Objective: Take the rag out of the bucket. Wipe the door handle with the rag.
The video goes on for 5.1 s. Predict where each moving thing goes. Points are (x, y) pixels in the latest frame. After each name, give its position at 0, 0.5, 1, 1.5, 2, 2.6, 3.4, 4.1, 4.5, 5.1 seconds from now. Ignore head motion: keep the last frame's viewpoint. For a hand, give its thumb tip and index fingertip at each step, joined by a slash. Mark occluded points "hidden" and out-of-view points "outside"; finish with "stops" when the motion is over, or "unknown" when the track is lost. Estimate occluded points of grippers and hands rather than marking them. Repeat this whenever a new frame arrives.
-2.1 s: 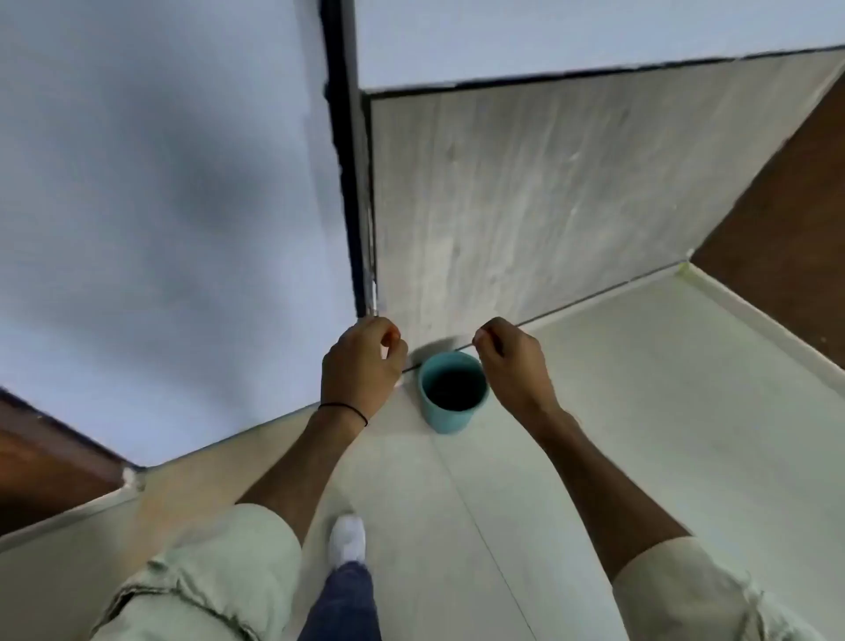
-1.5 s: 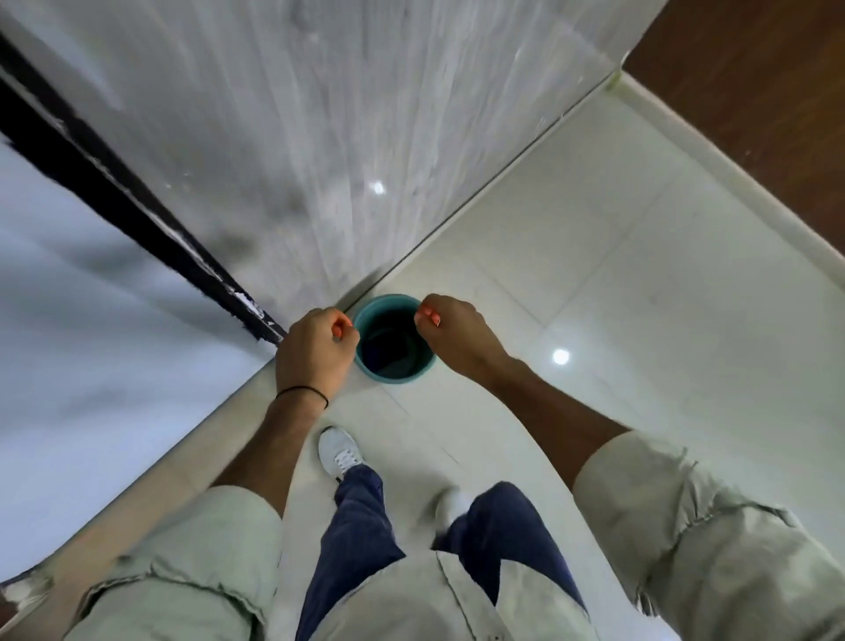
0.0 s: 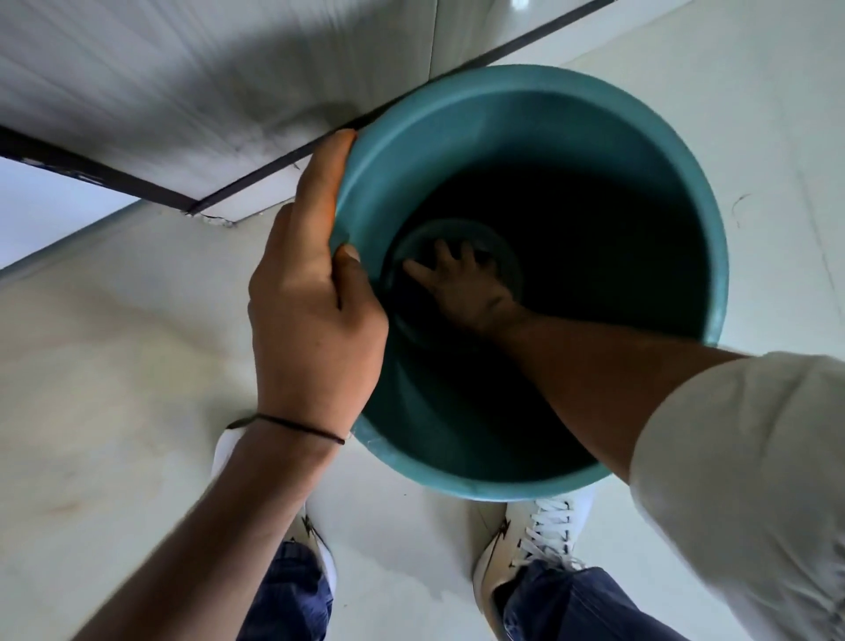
right hand: (435, 285)/(407, 257) (641, 497)/(583, 373) unknown

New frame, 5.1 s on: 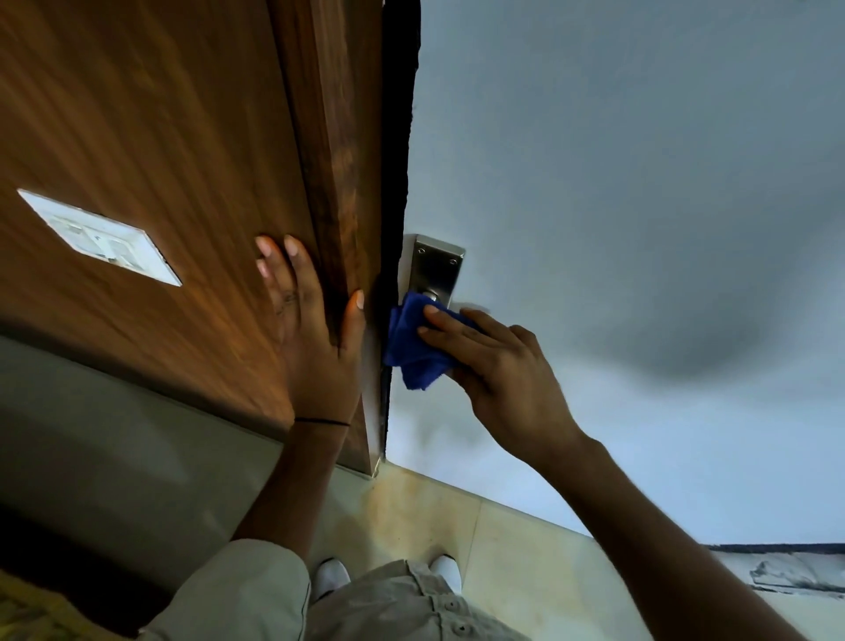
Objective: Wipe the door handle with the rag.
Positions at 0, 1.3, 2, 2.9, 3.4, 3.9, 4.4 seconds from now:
dark blue rag: (425, 340) (472, 345) (458, 375) (413, 357) (396, 349) (413, 367) (506, 388)
right hand: (445, 359)/(426, 325) (491, 358)/(477, 328) (476, 375)/(462, 346) (422, 364)/(418, 331) (407, 353)/(399, 323) (428, 369)/(420, 334) (521, 399)/(514, 362)

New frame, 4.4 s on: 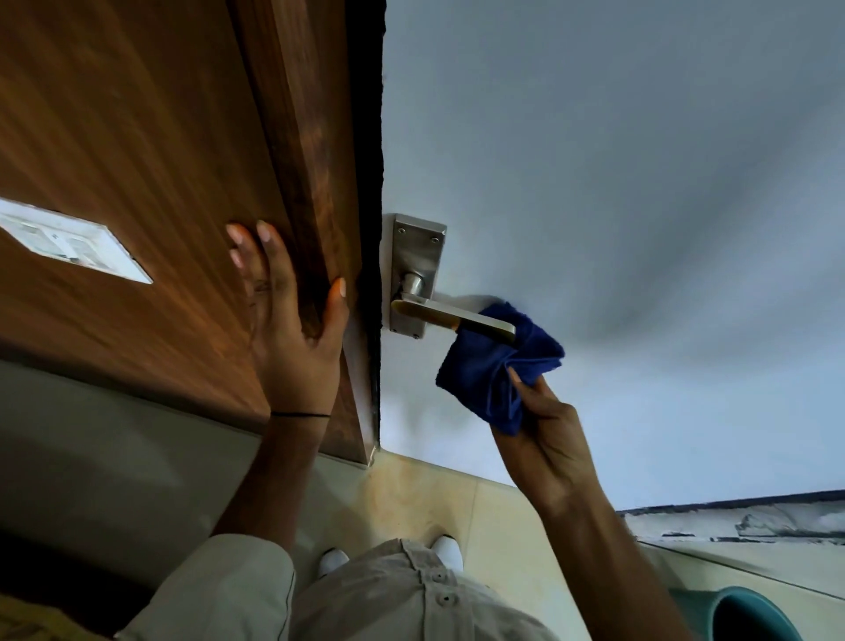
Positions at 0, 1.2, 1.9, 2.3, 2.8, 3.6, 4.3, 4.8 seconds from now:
dark blue rag: (496, 365) (456, 320) (479, 338) (458, 327) (461, 358) (422, 415) (406, 399) (460, 342)
left hand: (342, 280)/(262, 238) (341, 277)/(264, 239) (340, 273)/(265, 238) (339, 271)/(270, 234) (338, 273)/(263, 236) (392, 412)/(404, 397) (412, 404)/(414, 382) (481, 361)/(428, 336)
right hand: (512, 375)/(503, 338) (471, 355)/(442, 295) (523, 376)/(485, 309) (491, 365)/(452, 295) (468, 366)/(473, 335) (428, 420)/(418, 395) (527, 327)/(509, 307) (525, 299)/(487, 314)

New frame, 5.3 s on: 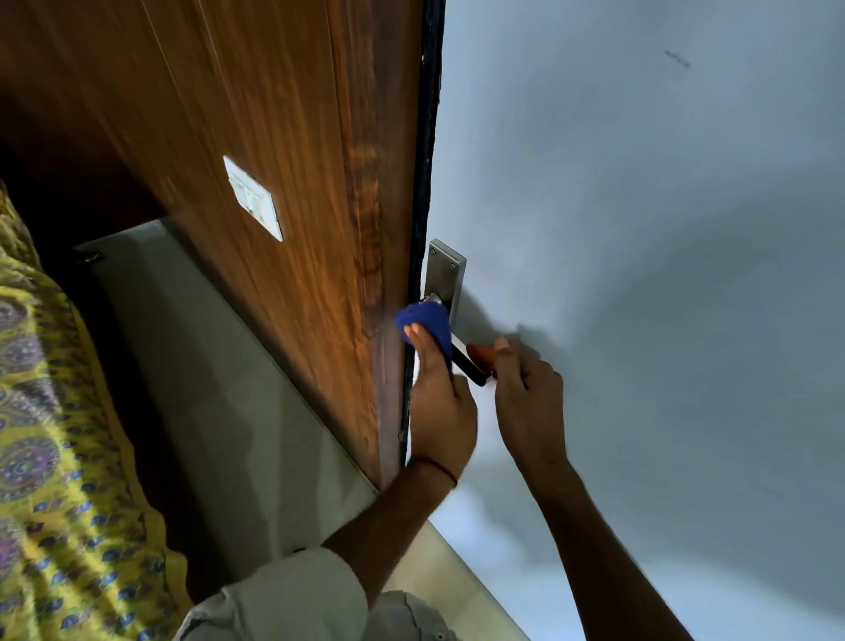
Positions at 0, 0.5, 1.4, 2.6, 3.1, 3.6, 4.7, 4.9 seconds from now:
dark blue rag: (428, 330) (437, 333) (415, 313) (447, 358) (482, 387) (474, 371) (443, 382) (426, 357)
left hand: (446, 374)/(412, 325) (458, 386)/(431, 327) (441, 338)/(400, 301) (457, 396)/(426, 344) (488, 426)/(458, 363) (484, 409)/(450, 348) (439, 388)/(450, 364) (415, 370)/(419, 350)

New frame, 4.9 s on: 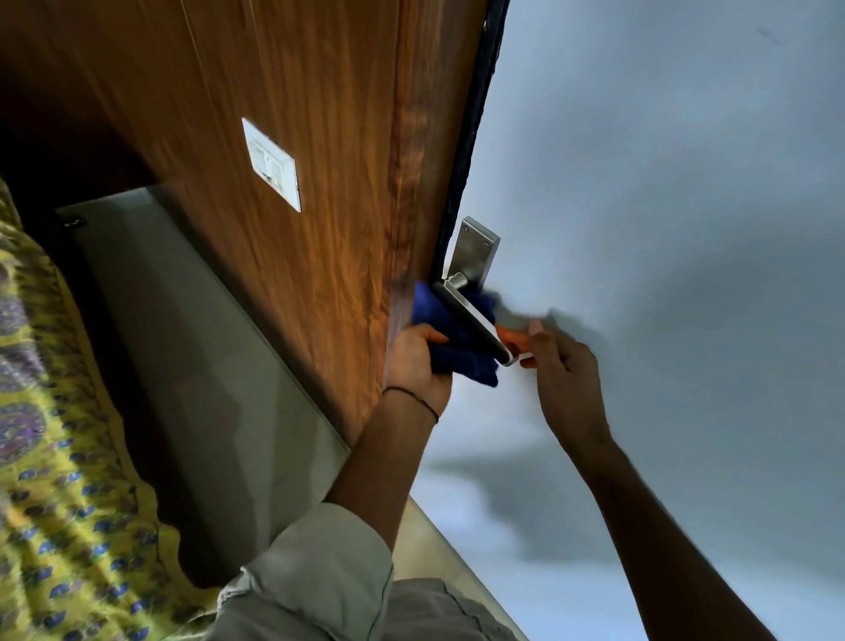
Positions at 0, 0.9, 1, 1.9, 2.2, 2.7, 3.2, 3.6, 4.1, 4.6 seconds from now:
dark blue rag: (456, 333) (456, 299) (459, 304) (478, 399) (440, 370) (483, 348) (468, 317) (509, 366) (510, 358) (497, 394)
left hand: (443, 346)/(449, 326) (463, 337)/(481, 307) (469, 346)/(487, 315) (458, 407)/(480, 379) (443, 375)/(446, 355) (485, 370)/(474, 320) (474, 348)/(455, 295) (515, 400)/(497, 336) (513, 387)/(486, 324) (487, 403)/(504, 365)

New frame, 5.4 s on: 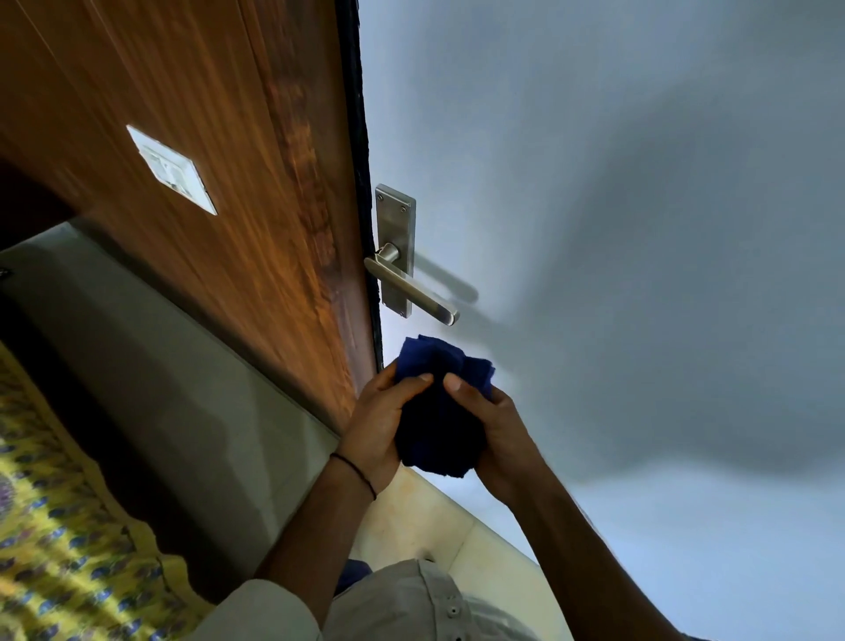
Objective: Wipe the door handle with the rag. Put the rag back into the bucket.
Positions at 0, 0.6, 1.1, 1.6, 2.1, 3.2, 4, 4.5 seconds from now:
dark blue rag: (441, 404) (418, 278) (468, 323) (416, 337) (382, 310) (403, 289) (438, 457) outside
left hand: (430, 380)/(439, 364) (363, 277)/(376, 243) (350, 286)/(372, 240) (340, 293)/(371, 241) (337, 278)/(376, 236) (335, 281)/(377, 240) (346, 361)/(372, 348) outside
right hand: (444, 385)/(435, 370) (429, 297)/(423, 276) (461, 302)/(456, 293) (436, 329)/(418, 312) (383, 313)/(383, 283) (383, 302)/(395, 272) (450, 442)/(460, 441) outside

